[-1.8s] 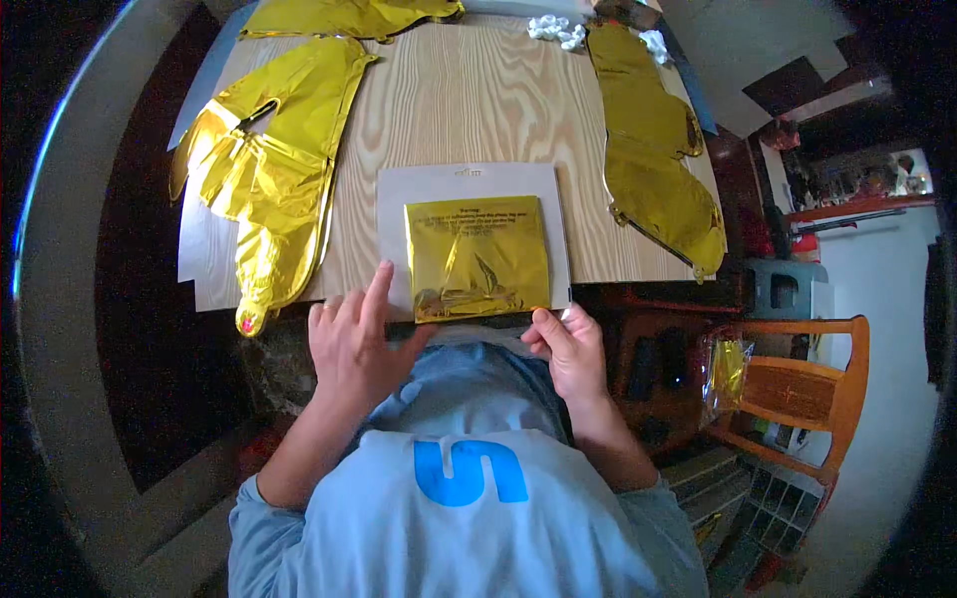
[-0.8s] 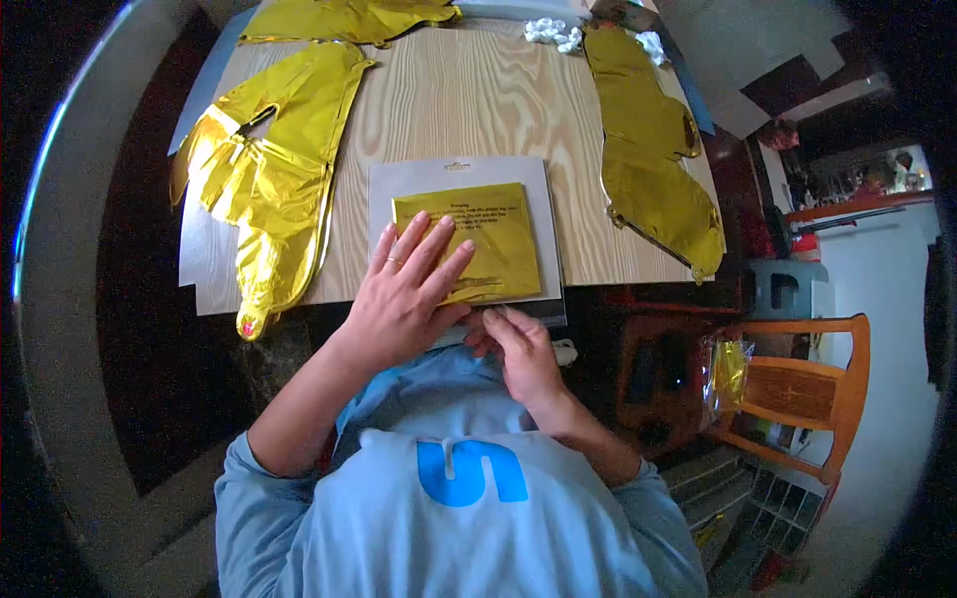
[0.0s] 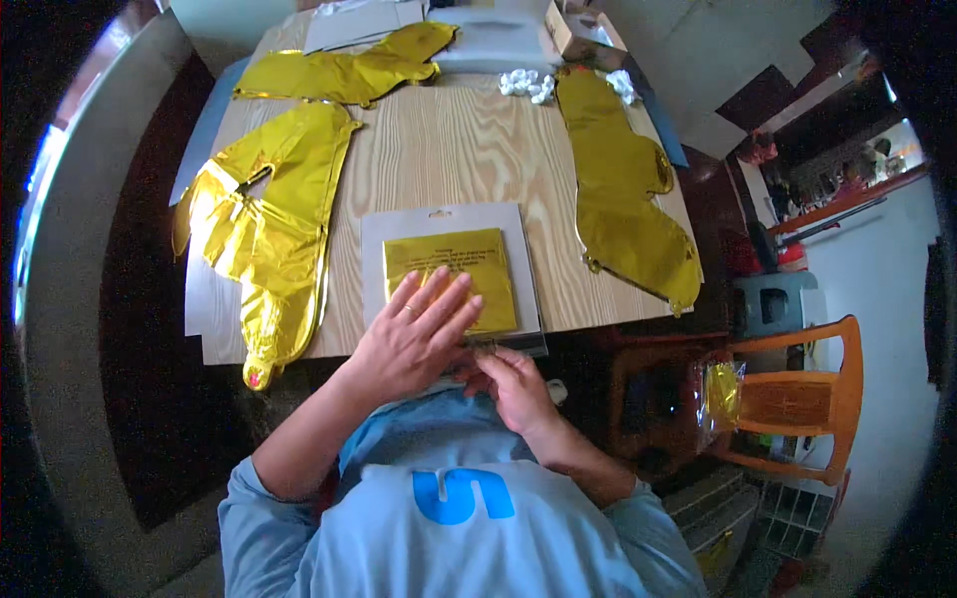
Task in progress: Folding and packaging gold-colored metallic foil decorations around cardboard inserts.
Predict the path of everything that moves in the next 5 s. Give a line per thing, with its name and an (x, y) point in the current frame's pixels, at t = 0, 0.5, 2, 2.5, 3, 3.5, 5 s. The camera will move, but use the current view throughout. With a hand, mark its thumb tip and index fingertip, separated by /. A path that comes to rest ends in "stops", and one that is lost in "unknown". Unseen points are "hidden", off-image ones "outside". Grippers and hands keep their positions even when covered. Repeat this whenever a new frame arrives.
left hand: (455, 349)/(474, 297) (455, 348)/(476, 298) (439, 336)/(447, 319) (439, 340)/(445, 325) (480, 360)/(501, 329) (478, 356)/(506, 323) (338, 393)/(338, 389)
right hand: (478, 352)/(460, 355) (507, 163)/(503, 163) (521, 332)/(530, 330) (525, 326)/(528, 304) (538, 340)/(538, 323) (539, 339)/(544, 335) (524, 352)/(534, 346)

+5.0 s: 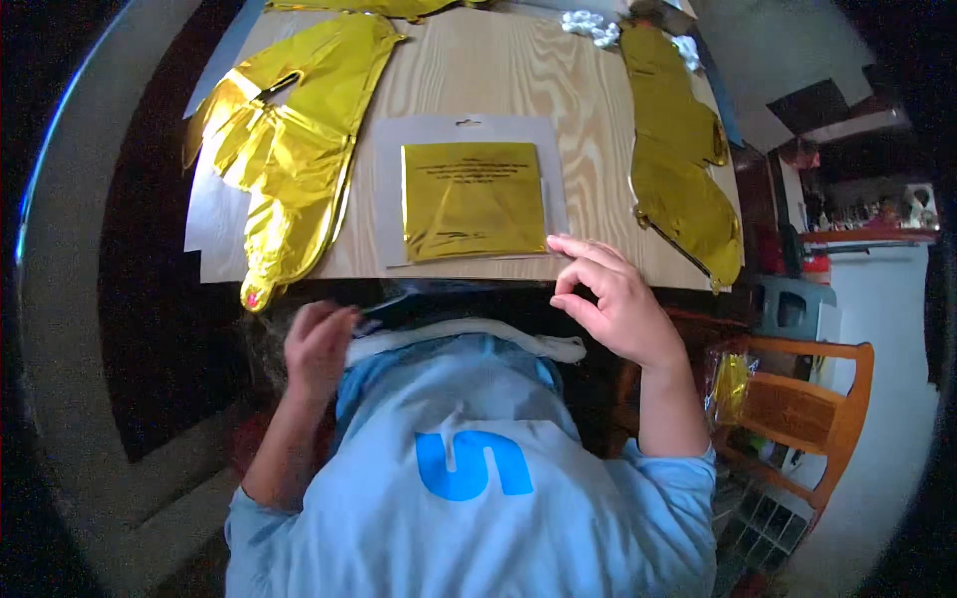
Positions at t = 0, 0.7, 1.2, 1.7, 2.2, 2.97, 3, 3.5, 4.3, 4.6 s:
clear packet with folded gold foil and cardboard insert: (471, 193) (472, 196) (471, 196) (471, 195) (492, 226) (486, 237) (489, 241) (527, 182) (711, 352) hidden
left hand: (346, 321)/(347, 317) (259, 330)/(258, 331) (269, 350)/(264, 345) (381, 318)/(380, 278) (403, 284)/(396, 279) (431, 297)/(452, 256) (434, 299)/(455, 261) (429, 225)/(385, 127) (451, 351)/(476, 316) (432, 345)/(453, 314)
right hand: (561, 297)/(573, 292) (563, 298)/(573, 293) (564, 305)/(572, 296) (551, 293)/(540, 247) (556, 283)/(572, 276) (576, 311)/(596, 297) (574, 312)/(586, 296) (617, 254)/(616, 252) (728, 358)/(725, 358) (716, 281)/(716, 278)

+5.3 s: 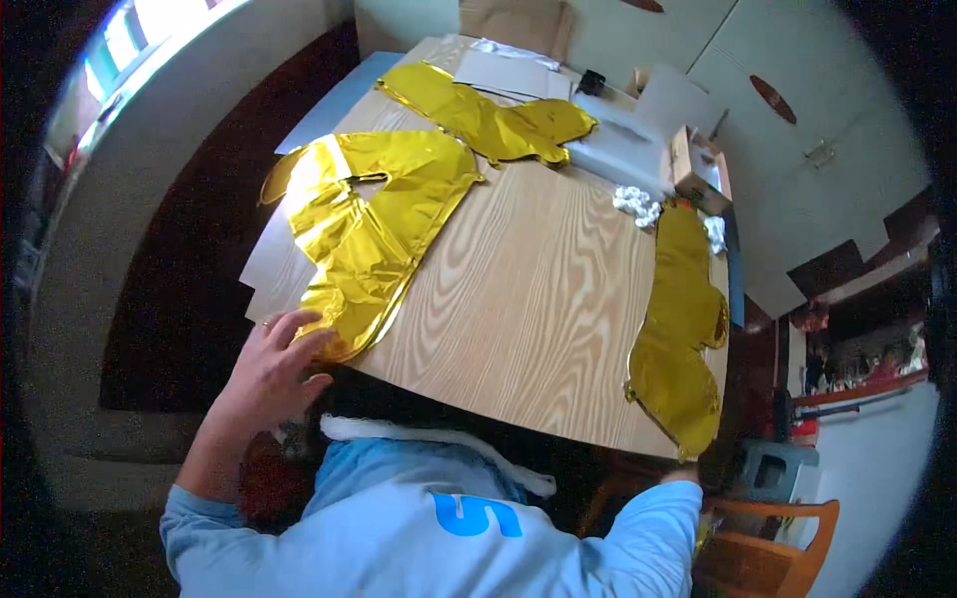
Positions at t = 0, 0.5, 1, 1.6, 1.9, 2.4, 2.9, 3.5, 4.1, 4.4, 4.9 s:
gold foil letter A balloon: (381, 214) (375, 220) (363, 222) (363, 206) (357, 184) (377, 174) (377, 162) (369, 154) (362, 151) (366, 156) (345, 154)
left hand: (324, 379)/(332, 342) (316, 357)/(320, 344) (320, 330)/(314, 319) (326, 266)/(324, 271) (304, 225)/(302, 224) (343, 246)/(359, 159) (387, 196)/(392, 181) (388, 192)/(386, 184) (366, 177)/(360, 172) (338, 165)/(334, 170) (295, 150)/(298, 154)
right hand: (702, 436)/(702, 438) (696, 420)/(694, 420) (764, 426)/(766, 420) (369, 358)/(377, 353) (383, 291)/(387, 284) (391, 283)/(414, 251) (408, 241)/(419, 209) (435, 202)/(439, 190) (419, 196)/(440, 176) (402, 197)/(434, 155) (404, 198)/(435, 160)

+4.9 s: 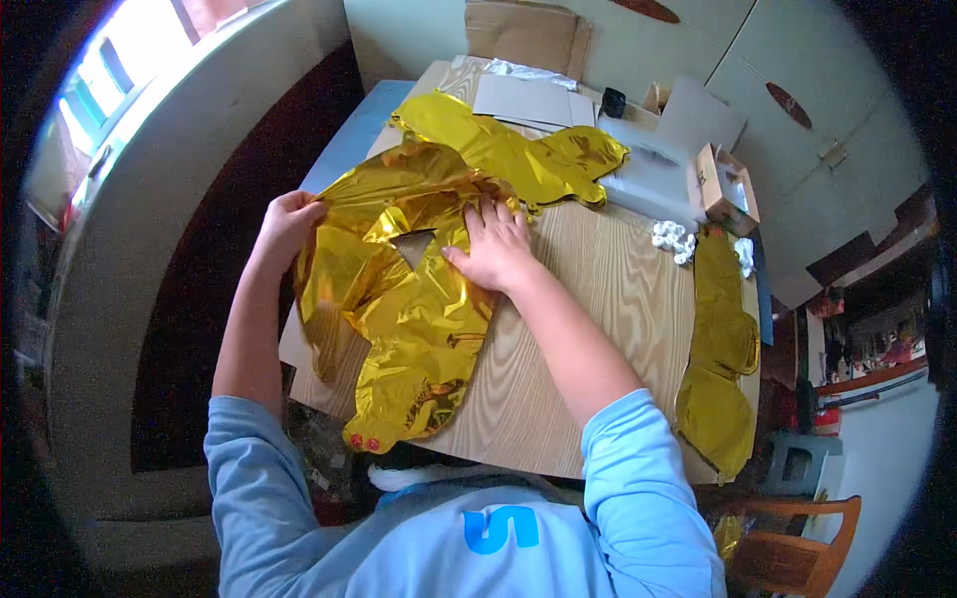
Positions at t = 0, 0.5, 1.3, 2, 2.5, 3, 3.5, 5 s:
gold foil letter A balloon: (374, 202) (340, 198) (155, 235) (548, 338) (607, 376) (610, 365) stops
gold foil balloon with rounded lobes: (719, 357) (719, 357) (719, 357) (719, 357) (719, 357) (706, 352) (702, 349) (708, 353)
left hand: (321, 204)/(324, 207) (286, 180)/(283, 188) (114, 196)/(114, 197) (580, 335)/(584, 292) (557, 355)/(577, 308) (592, 360)/(612, 314) (675, 323)/(686, 302) (712, 297)/(706, 290)
right hand: (447, 251)/(473, 205) (449, 251)/(475, 197) (448, 248)/(472, 196) (630, 351)/(636, 318) (663, 428)/(664, 405) (697, 280)/(708, 289) (702, 282)/(708, 287) (751, 307)/(751, 308)

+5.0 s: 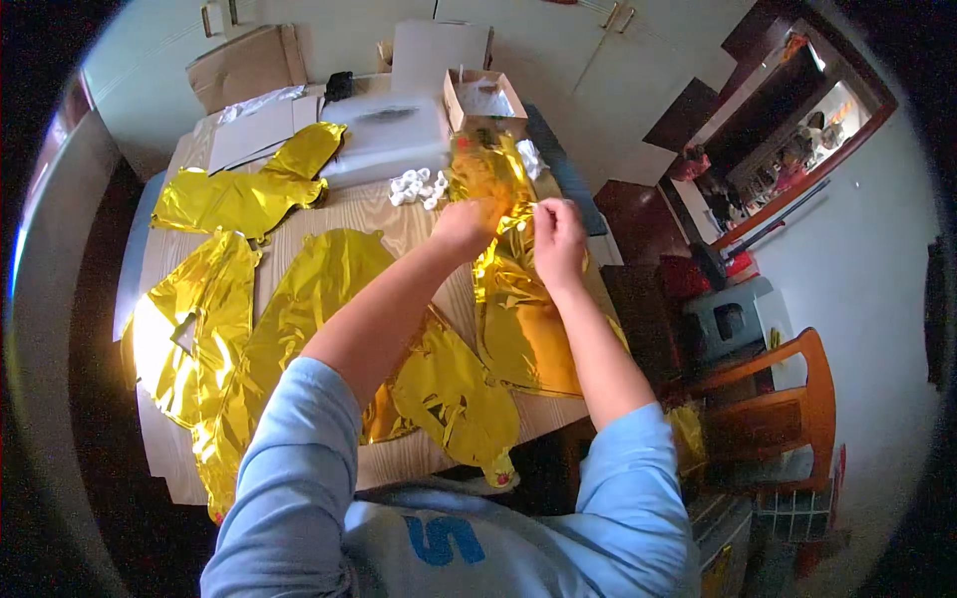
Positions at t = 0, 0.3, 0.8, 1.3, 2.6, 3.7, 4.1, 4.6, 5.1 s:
gold foil balloon with rounded lobes: (523, 277) (658, 279) (766, 425) (772, 333) (324, 345) (303, 315) stops
left hand: (498, 218)/(494, 213) (517, 269)/(497, 217) (513, 285)/(499, 215) (536, 313)/(529, 256) (316, 399)/(295, 348) (299, 190)/(294, 193) (293, 181)/(292, 175) (301, 205)/(305, 198) (285, 182)/(280, 174)
right hand: (537, 207)/(540, 208) (668, 318)/(683, 298) (784, 454)/(789, 459) (801, 297)/(808, 288) (351, 309)/(360, 264) (341, 234)/(346, 223) (332, 199)/(324, 186) (319, 185)/(319, 174) (312, 202)/(313, 198)

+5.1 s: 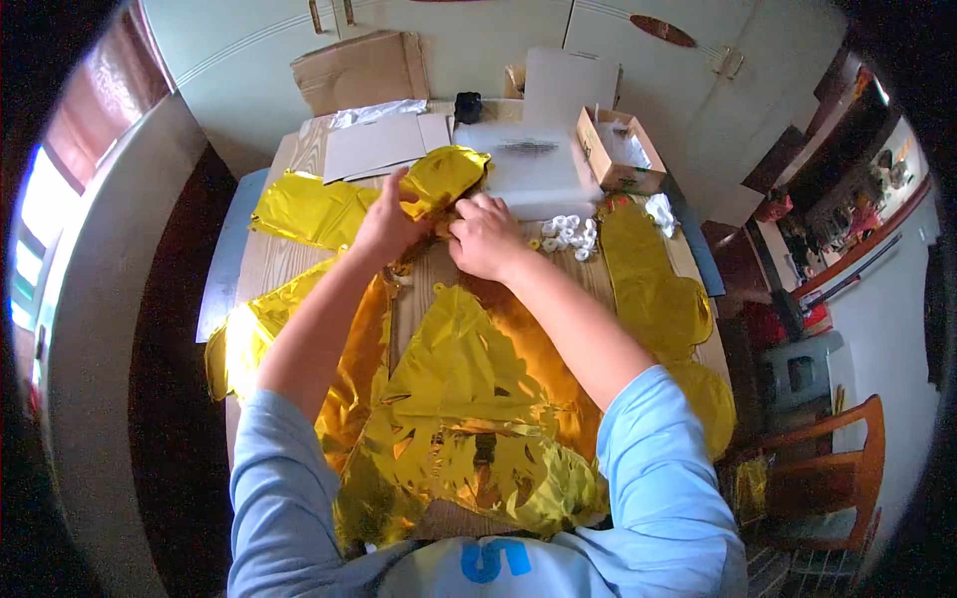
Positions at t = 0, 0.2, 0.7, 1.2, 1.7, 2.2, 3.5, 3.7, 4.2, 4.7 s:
gold foil balloon with rounded lobes: (486, 371) (486, 371) (486, 371) (486, 371) (486, 371) (515, 408) hidden hidden hidden hidden
long gold foil letter balloon: (371, 205) (373, 200) (370, 150) (150, 115) (355, 153) (571, 173) (515, 444) stops
left hand: (423, 205)/(415, 195) (411, 197)/(406, 198) (366, 134)/(366, 135) (131, 55)/(129, 51) (291, 125)/(298, 102) (467, 474)/(475, 433) (424, 445)/(427, 415) (463, 454)/(465, 422) (458, 470)/(462, 435) (500, 462)/(506, 428)
right hand: (457, 233)/(456, 228) (446, 230)/(453, 229) (409, 211)/(419, 184) (404, 232)/(422, 189) (353, 138)/(351, 63) (700, 61)/(704, 46) (560, 517)/(555, 503) (552, 519)/(547, 504) (548, 532)/(544, 516) (594, 536)/(585, 537)

